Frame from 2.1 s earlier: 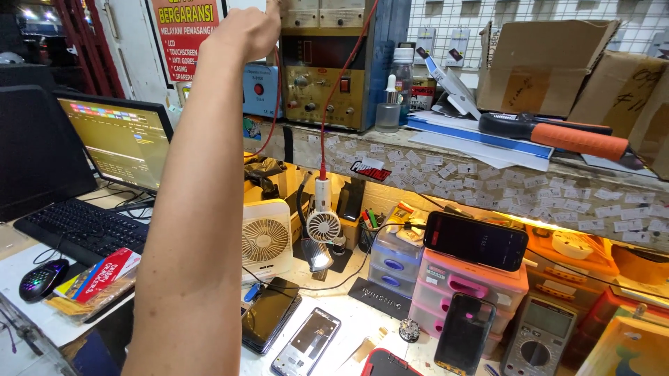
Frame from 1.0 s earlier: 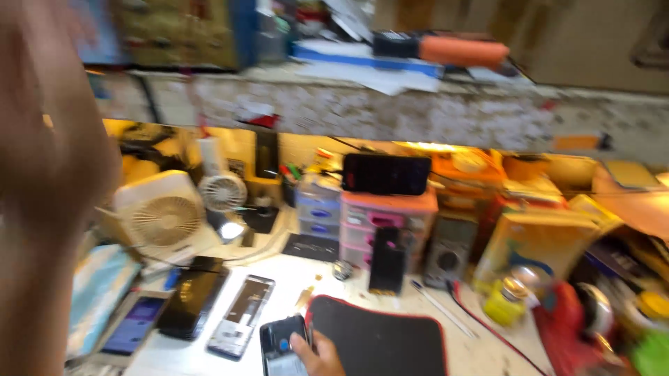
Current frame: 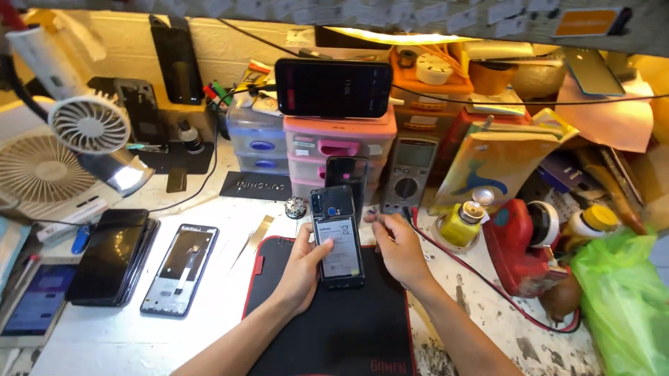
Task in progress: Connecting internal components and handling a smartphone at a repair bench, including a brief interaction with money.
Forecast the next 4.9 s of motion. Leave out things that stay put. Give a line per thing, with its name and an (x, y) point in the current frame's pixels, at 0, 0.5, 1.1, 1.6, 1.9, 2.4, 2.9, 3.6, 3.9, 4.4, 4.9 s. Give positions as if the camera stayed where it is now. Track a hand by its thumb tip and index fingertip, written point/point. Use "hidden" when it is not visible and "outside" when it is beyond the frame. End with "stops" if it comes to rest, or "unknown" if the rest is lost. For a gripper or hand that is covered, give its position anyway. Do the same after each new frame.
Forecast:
black smartphone with exposed battery: (337, 236) (333, 251) (344, 272) (345, 273) (344, 274) (345, 267) (385, 328) (355, 293) (341, 273) (334, 257) (330, 258)
small round fingerprint sensor: (331, 210) (332, 224) hidden hidden hidden hidden hidden (272, 252) stops
left hand: (330, 239)/(328, 231) (329, 240)/(327, 232) (346, 262)/(339, 257) (344, 265)/(338, 261) (345, 262)/(341, 259) (342, 258)/(342, 251) (368, 336)/(397, 299) (353, 285)/(362, 263) (339, 262)/(349, 241) (333, 243)/(336, 223) (329, 247)/(335, 225)
right hand: (376, 222)/(365, 217) (368, 230)/(366, 217) (353, 243)/(348, 237) (350, 247)/(347, 242) (350, 251)/(346, 239) (364, 233)/(359, 234) (318, 244)/(315, 244) (351, 230)/(348, 235) (372, 231)/(371, 228) (372, 233)/(376, 232) (365, 247)/(380, 249)

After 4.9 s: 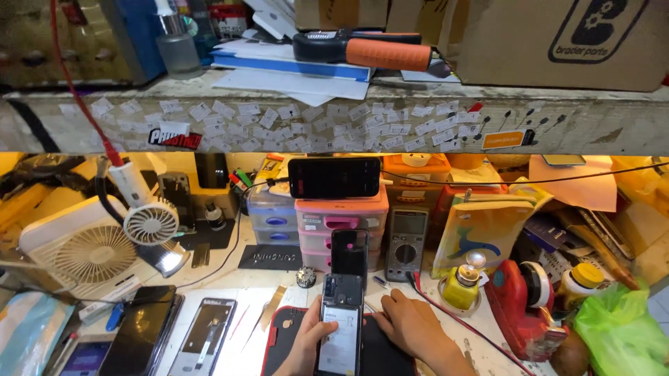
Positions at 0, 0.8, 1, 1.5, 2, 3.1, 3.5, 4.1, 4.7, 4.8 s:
black smartphone with exposed battery: (340, 327) (338, 313) (336, 314) (333, 310) (326, 307) (339, 323) (341, 316) stops
thin silver screwdriver: hidden hidden hidden (385, 290) hidden (385, 307) (385, 306) (382, 301) stops
left hand: (339, 317)/(343, 294) (333, 308)/(335, 281) (334, 308)/(334, 288) (331, 305)/(329, 279) (323, 301)/(319, 271) (346, 313)/(340, 292) (347, 315)/(339, 291) (343, 308)/(333, 284) stops
right hand: (374, 315)/(388, 316) (374, 304)/(385, 306) (378, 317)/(382, 310) (386, 305)/(379, 284) (366, 308)/(372, 281) (375, 310)/(393, 306) (372, 308)/(393, 306) (371, 298)/(390, 297) stops

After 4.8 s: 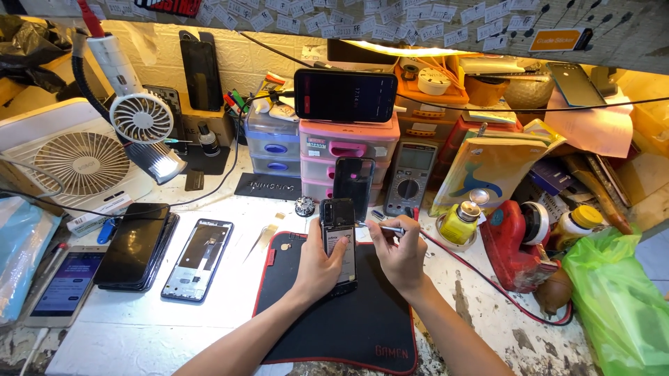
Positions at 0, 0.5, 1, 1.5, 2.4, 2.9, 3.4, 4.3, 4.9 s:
thin silver screwdriver: (383, 228) (378, 228) (378, 228) (375, 220) (371, 221) (369, 222) (365, 229) (377, 212) (383, 208)
left hand: (344, 237)/(335, 214) (342, 233)/(333, 210) (346, 235)/(337, 216) (342, 231)/(333, 213) (339, 226)/(327, 203) (336, 231)/(324, 191) (337, 222)/(341, 216) (334, 223)/(342, 226) (343, 227)/(350, 228)
right hand: (372, 223)/(391, 224) (372, 228)/(385, 233) (379, 225)/(384, 228) (367, 216)/(375, 216) (367, 221)/(369, 216) (368, 225)/(369, 222) (369, 234)/(370, 233) (381, 215)/(385, 214) (381, 207)/(394, 208)

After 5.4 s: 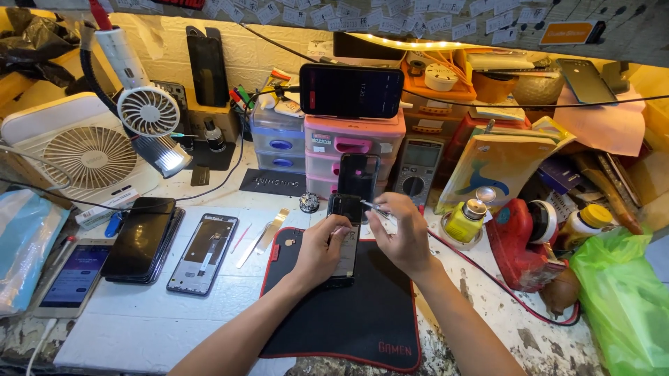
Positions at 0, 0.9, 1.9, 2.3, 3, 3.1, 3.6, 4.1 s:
black smartphone with exposed battery: (344, 239) (343, 239) (340, 244) (340, 244) (332, 236) (334, 235) (358, 229) (345, 231)
thin silver screwdriver: (383, 210) (385, 209) (380, 220) (372, 225) (372, 264) (363, 275) (390, 257) (374, 264)
left hand: (344, 227)/(352, 228) (344, 228)/(351, 229) (339, 223)/(345, 223) (342, 224)/(348, 224) (327, 216)/(331, 215) (332, 215)/(334, 214) (296, 214)/(299, 218) (313, 203)/(329, 199)
right hand: (368, 211)/(382, 207) (392, 209)/(392, 204) (388, 219)/(385, 212) (382, 223)/(379, 214) (364, 237)/(356, 233) (347, 248)/(341, 252) (368, 232)/(369, 240) (355, 234)/(356, 242)

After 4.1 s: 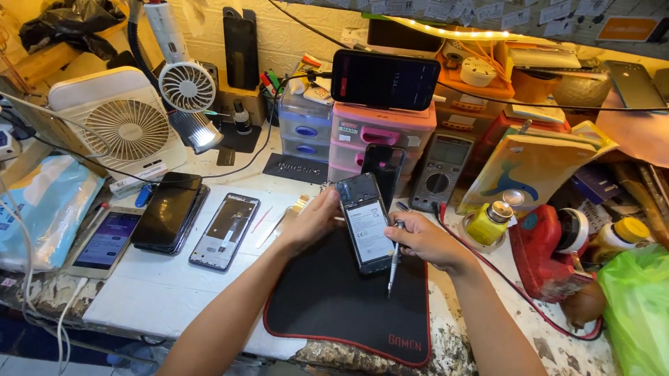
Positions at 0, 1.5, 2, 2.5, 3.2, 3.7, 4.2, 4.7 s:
black smartphone with exposed battery: (366, 222) (367, 236) stops
thin silver screwdriver: (394, 258) (384, 217) (385, 218) (390, 214) (393, 218) (391, 217) stops
left hand: (336, 192)/(352, 190) (370, 228)/(369, 213) (372, 227)/(370, 212) (372, 227)/(372, 212) (373, 226)/(371, 212) (373, 231)/(366, 188) (368, 224)/(370, 208) (370, 227)/(369, 205)
right hand: (378, 226)/(378, 234) (393, 213)/(392, 201) (379, 217)/(391, 220) (389, 212)/(393, 208) (397, 213)/(393, 204) (394, 215)/(394, 203) (391, 215)/(391, 209) (401, 217)/(398, 211)

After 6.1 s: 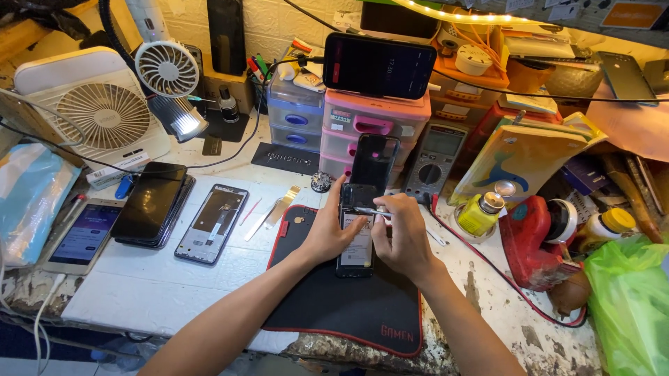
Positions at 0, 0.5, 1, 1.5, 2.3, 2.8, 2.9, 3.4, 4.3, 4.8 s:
thin silver screwdriver: (372, 211) (376, 210) (378, 209) (383, 209) (394, 197) (377, 214) stops
left hand: (364, 217)/(344, 171) (358, 217)/(354, 186) (357, 217)/(355, 190) (356, 213)/(355, 199) (351, 209)/(354, 209) (350, 202)/(354, 203) (339, 190)/(342, 190) (304, 217)/(302, 219) (350, 226)/(349, 229) (347, 222)/(350, 229)
right hand: (377, 213)/(374, 202) (382, 207)/(384, 198) (381, 208)/(382, 200) (392, 210)/(389, 200) (410, 193)/(411, 184) (384, 206)/(383, 195) stops

